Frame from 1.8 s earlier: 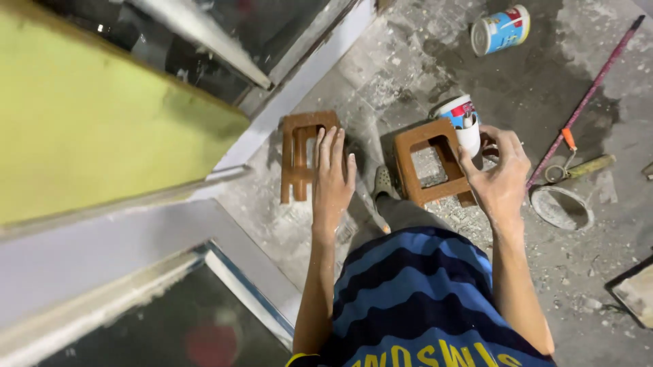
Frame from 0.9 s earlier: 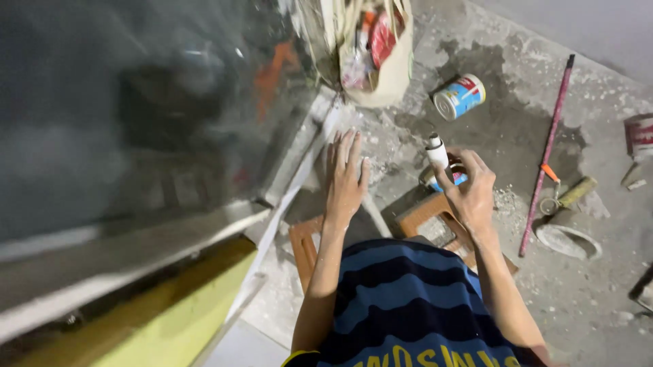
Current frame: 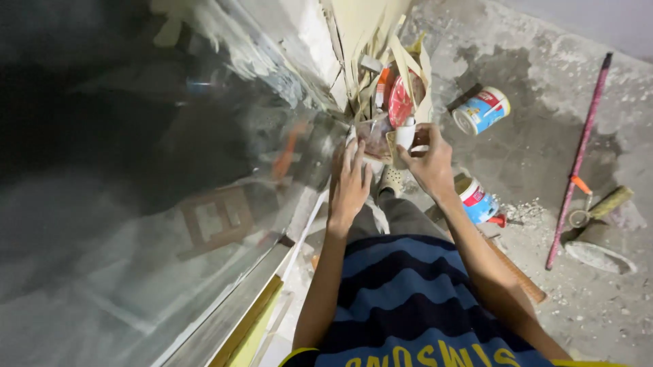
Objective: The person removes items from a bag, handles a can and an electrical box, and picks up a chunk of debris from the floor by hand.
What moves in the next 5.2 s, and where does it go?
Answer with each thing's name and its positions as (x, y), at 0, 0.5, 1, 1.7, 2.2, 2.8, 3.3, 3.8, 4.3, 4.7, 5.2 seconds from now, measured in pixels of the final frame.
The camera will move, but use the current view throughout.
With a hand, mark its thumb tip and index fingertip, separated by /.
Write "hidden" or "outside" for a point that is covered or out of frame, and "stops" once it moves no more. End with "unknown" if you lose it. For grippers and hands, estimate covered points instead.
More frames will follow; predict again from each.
cream cloth tote bag: (396, 104) (401, 116) (393, 110) (393, 110) (393, 110) (393, 110) (393, 110) hidden hidden hidden hidden
left hand: (369, 165)/(360, 140) (374, 154)/(370, 128) (394, 154)/(397, 127) (474, 210)/(497, 185) (545, 322)/(578, 311) outside outside outside outside outside outside
right hand: (398, 146)/(415, 129) (393, 153)/(408, 141) (429, 156)/(437, 145) (491, 261)/(511, 254) outside outside outside outside outside outside outside

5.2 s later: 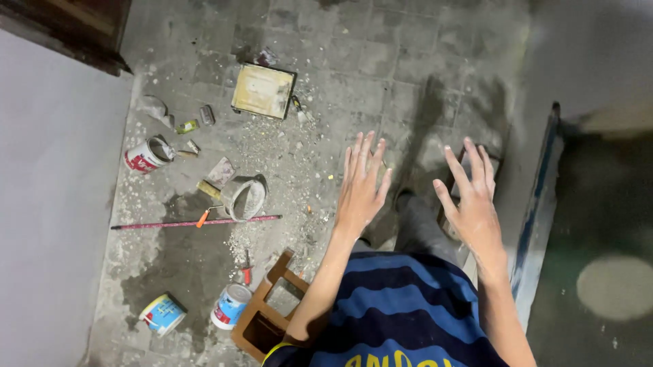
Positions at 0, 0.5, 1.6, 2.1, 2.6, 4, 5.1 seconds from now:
left hand: (389, 171)/(381, 138) (397, 24)/outside outside outside outside outside (196, 98)/(201, 109)
right hand: (435, 184)/(446, 152) outside outside outside outside outside (200, 111)/(190, 127)

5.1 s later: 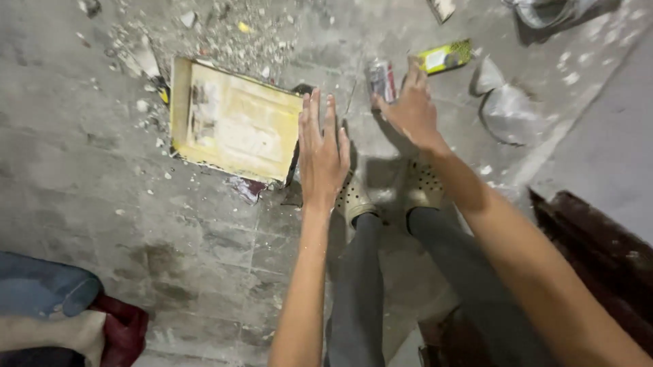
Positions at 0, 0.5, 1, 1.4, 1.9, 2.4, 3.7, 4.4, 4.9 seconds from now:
silver and red drink can: (381, 82) (378, 82) (449, 257) hidden hidden hidden hidden hidden hidden
left hand: (340, 129)/(327, 94) (330, 151)/(317, 121) (321, 366)/(267, 332) unknown
right hand: (376, 98)/(417, 53) (372, 97)/(392, 69) (423, 304)/(487, 217) unknown

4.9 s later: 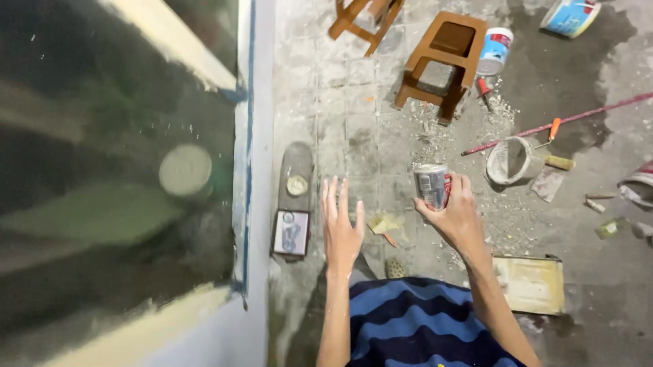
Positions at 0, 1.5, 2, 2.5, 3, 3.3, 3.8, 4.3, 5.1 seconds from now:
silver and red drink can: (433, 187) outside outside outside outside outside outside outside outside
left hand: (360, 203)/(343, 179) outside outside outside outside outside outside outside outside
right hand: (415, 198)/(446, 170) outside outside outside outside outside outside outside outside

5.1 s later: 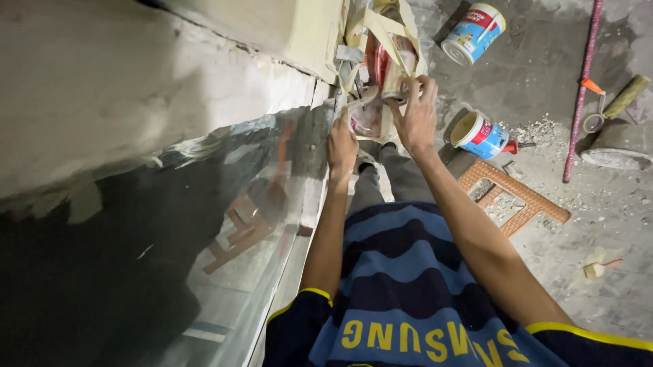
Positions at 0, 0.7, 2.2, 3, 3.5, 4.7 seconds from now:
cream cloth tote bag: (386, 80) (383, 78) (386, 73) (412, 74) stops
left hand: (349, 132)/(345, 106) (348, 133)/(344, 109) (360, 137)/(361, 121) (547, 116)/(566, 88) outside (604, 352)/outside
right hand: (389, 102)/(405, 79) (397, 91)/(404, 73) (390, 138)/(390, 121) (590, 159)/(609, 151) outside outside

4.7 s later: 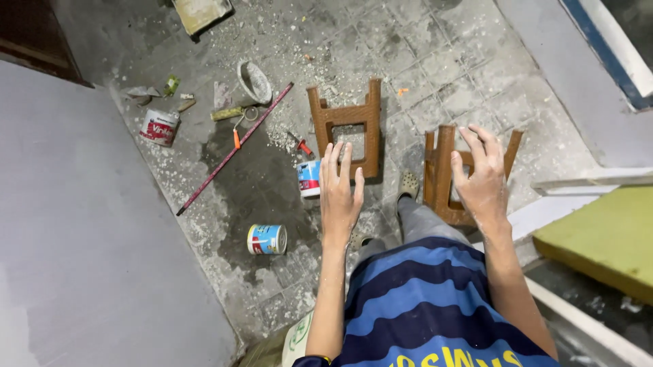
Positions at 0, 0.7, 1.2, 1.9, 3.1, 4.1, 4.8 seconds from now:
left hand: (358, 170)/(348, 142) (413, 40)/(398, 6) outside outside outside outside outside
right hand: (455, 156)/(463, 131) (482, 28)/outside outside outside outside outside outside

